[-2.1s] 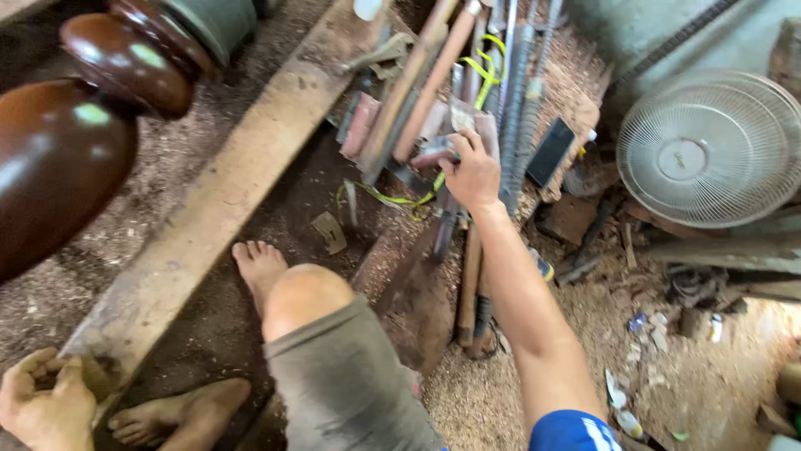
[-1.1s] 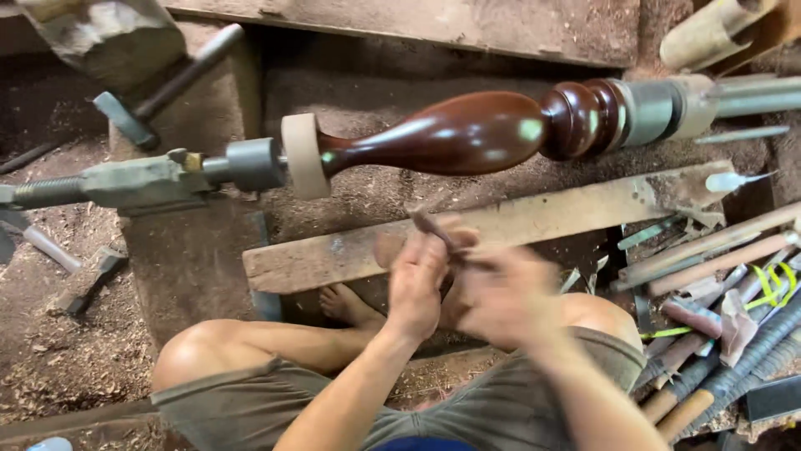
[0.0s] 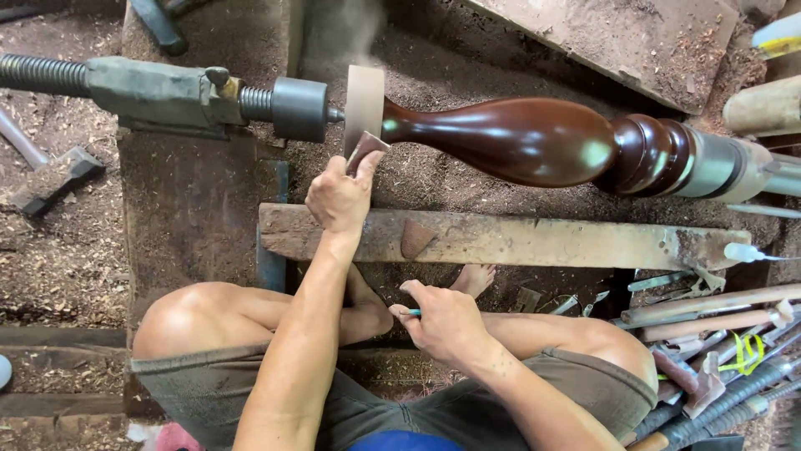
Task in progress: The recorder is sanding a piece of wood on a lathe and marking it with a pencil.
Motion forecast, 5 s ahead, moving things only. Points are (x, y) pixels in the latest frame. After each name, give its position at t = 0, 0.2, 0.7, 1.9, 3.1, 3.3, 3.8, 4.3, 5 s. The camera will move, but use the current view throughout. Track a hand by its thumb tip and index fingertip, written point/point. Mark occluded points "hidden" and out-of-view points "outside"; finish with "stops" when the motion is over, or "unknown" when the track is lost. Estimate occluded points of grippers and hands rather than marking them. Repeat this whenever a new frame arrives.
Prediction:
folded rectangular sandpaper: (365, 150) (357, 149) (343, 146) (346, 143) (294, 133) (311, 128) (376, 112) (346, 147) (341, 140)
teal pencil: (412, 312) (414, 312) (415, 315) (415, 315) (538, 301) hidden hidden hidden hidden
left hand: (377, 154)/(349, 178) (369, 152)/(346, 178) (356, 145)/(338, 176) (355, 148)/(343, 178) (295, 163)/(294, 178) (297, 144)/(293, 160) (339, 124)/(329, 157) (339, 162)/(326, 209) (340, 161)/(326, 203)
right hand: (394, 309)/(406, 289) (394, 309)/(406, 289) (397, 311)/(410, 292) (400, 310)/(412, 292) (519, 309)/(528, 267) outside (520, 57)/(517, 52) (318, 162)/(306, 167) (555, 195)/(538, 190)

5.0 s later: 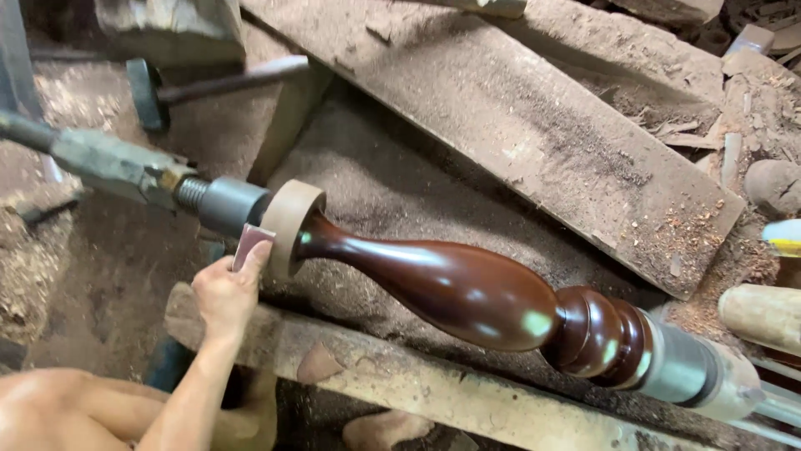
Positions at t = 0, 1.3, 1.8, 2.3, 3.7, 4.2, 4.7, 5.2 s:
glossy turned wooden spindle: (451, 291) (451, 291) (451, 291) (451, 291) (451, 291) (487, 318) (455, 288) (467, 304)
folded rectangular sandpaper: (253, 246) outside outside outside hidden hidden hidden hidden
petal-shaped sandpaper template: (318, 363) (318, 363) (318, 363) (318, 363) (307, 373) (311, 384) (304, 374) (309, 350)
left hand: (272, 253)/(254, 287) outside unknown
right hand: (516, 312)/(500, 302) outside outside (470, 443)/(477, 435) (392, 249)/(393, 236) (334, 227)/(333, 246) (352, 189)/(357, 188) (336, 236)/(346, 259)

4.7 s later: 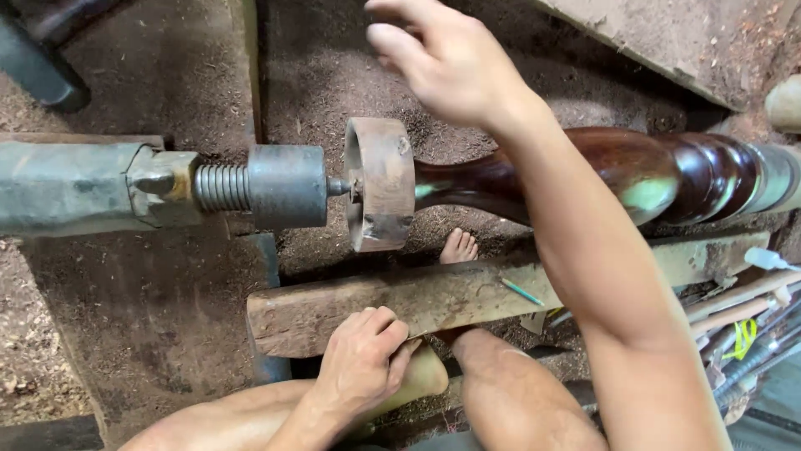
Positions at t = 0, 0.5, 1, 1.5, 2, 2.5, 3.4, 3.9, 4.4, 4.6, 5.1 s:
glossy turned wooden spindle: (582, 169) (563, 178) (557, 169) (562, 174) (558, 182) (557, 183) (523, 174) stops
petal-shaped sandpaper template: (408, 342) (397, 328) (397, 321) (389, 303) (388, 308) (304, 251) (360, 217) (346, 215) (367, 222) stops
teal pencil: (522, 292) (522, 292) (522, 292) (522, 292) (522, 292) (534, 302) (553, 318) (540, 262) (461, 209) (446, 213) (447, 205)
left hand: (410, 346)/(400, 341) (402, 332)/(398, 323) (402, 328)/(398, 316) (387, 306)/(385, 303) (382, 306)/(387, 299) (314, 263)/(314, 252) (365, 223)/(355, 236) (339, 225)/(338, 235) (372, 224)/(360, 234) stops
right hand: (366, 40)/(360, 35) (335, 129)/(361, 158) (356, 136)/(362, 147) (440, 121)/(431, 110) (395, 254)/(369, 129) (388, 267)/(390, 154) (553, 312)/(549, 309) (546, 261)/(543, 254) (432, 218)/(433, 195) (414, 222)/(417, 206) (416, 216)/(418, 203)

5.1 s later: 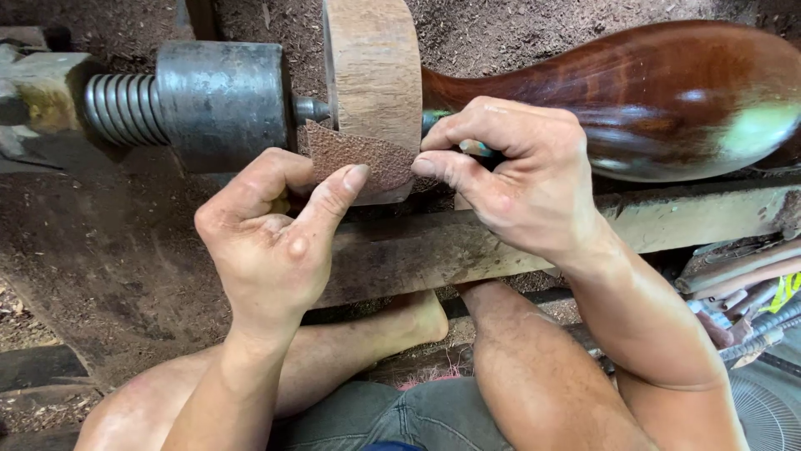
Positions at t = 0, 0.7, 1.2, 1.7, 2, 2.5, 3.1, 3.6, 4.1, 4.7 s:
petal-shaped sandpaper template: (359, 158) (361, 160) (364, 162) (365, 164) (360, 172) (367, 176) (352, 173) (361, 171) stops
teal pencil: (473, 148) (474, 149) (492, 168) (449, 207) (562, 230) (498, 219) (433, 212) (473, 231) (480, 233) (479, 242)
left hand: (351, 170)/(336, 183) (352, 174)/(333, 174) (354, 175)/(335, 167) (353, 179)/(337, 172) (354, 172)/(298, 113) (365, 185)/(363, 166) (359, 187)/(359, 164) (362, 185)/(358, 164) (361, 182)/(361, 163) (358, 185)/(358, 171)
right hand: (423, 161)/(429, 142) (421, 163)/(429, 146) (437, 171)/(438, 157) (412, 183)/(428, 184) (562, 211)/(519, 199) (455, 177)/(490, 164) (390, 171)/(425, 174) (426, 188)/(460, 193) (431, 191)/(464, 197) (441, 197)/(475, 205)

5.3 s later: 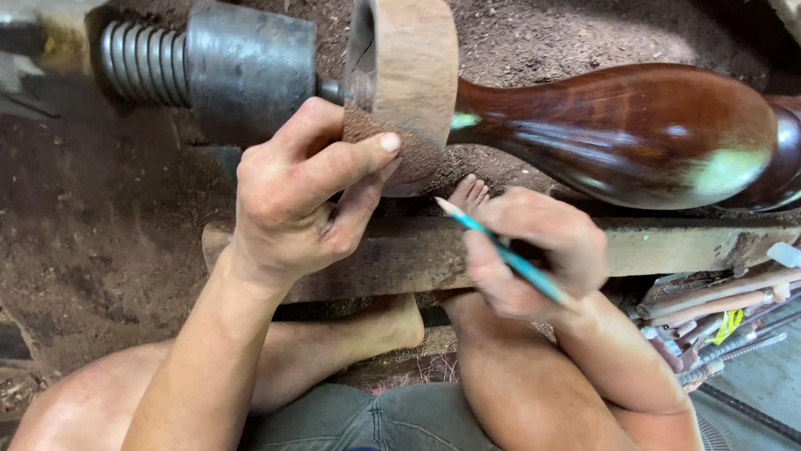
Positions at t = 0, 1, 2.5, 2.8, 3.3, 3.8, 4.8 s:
glossy turned wooden spindle: (607, 133) (607, 133) (628, 139) (642, 134) (656, 130) (619, 132) (619, 132)
petal-shaped sandpaper template: (392, 145) (393, 144) (237, 125) (205, 128) (281, 123) (409, 213) (421, 136)
teal pencil: (508, 256) (506, 229) (415, 45) outside (563, 17) (558, 198) (518, 92)
left hand: (388, 159)/(394, 136) (390, 161)/(392, 140) (230, 128)/(159, 59) (185, 146)/(36, 33) (260, 135)/(174, 45) (410, 242)/(389, 226) (375, 141)/(361, 136)
right hand: (469, 222)/(497, 222) (465, 195)/(493, 210) (369, 17)/outside outside (480, 4)/outside (462, 229)/(540, 185) (422, 125)/(497, 86)

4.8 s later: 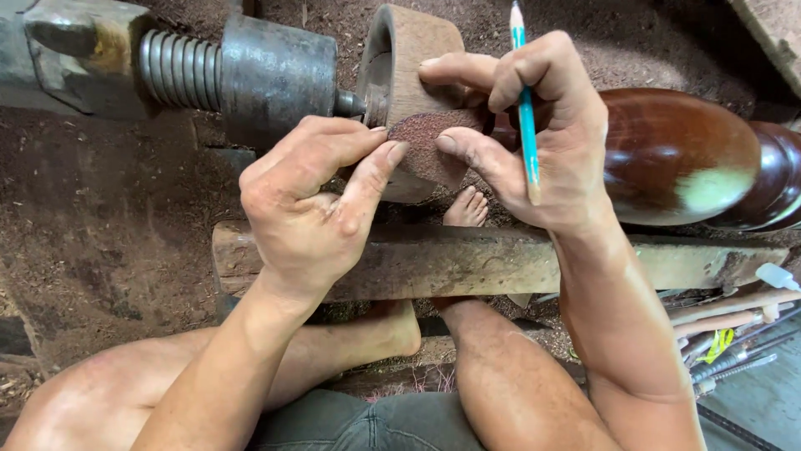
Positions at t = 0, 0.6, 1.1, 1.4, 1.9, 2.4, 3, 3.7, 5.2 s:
teal pencil: (524, 105) (537, 155) (538, 156) (539, 158) (574, 168) (457, 259) (426, 247) (420, 248) (414, 246)
right hand: (434, 133)/(505, 99) (449, 157)/(521, 137) (453, 158)/(520, 138) (455, 158)/(521, 139) (500, 153)/(545, 156) (426, 232)/(438, 217) (390, 205)/(409, 209) (386, 205)/(405, 210) (383, 199)/(402, 208)

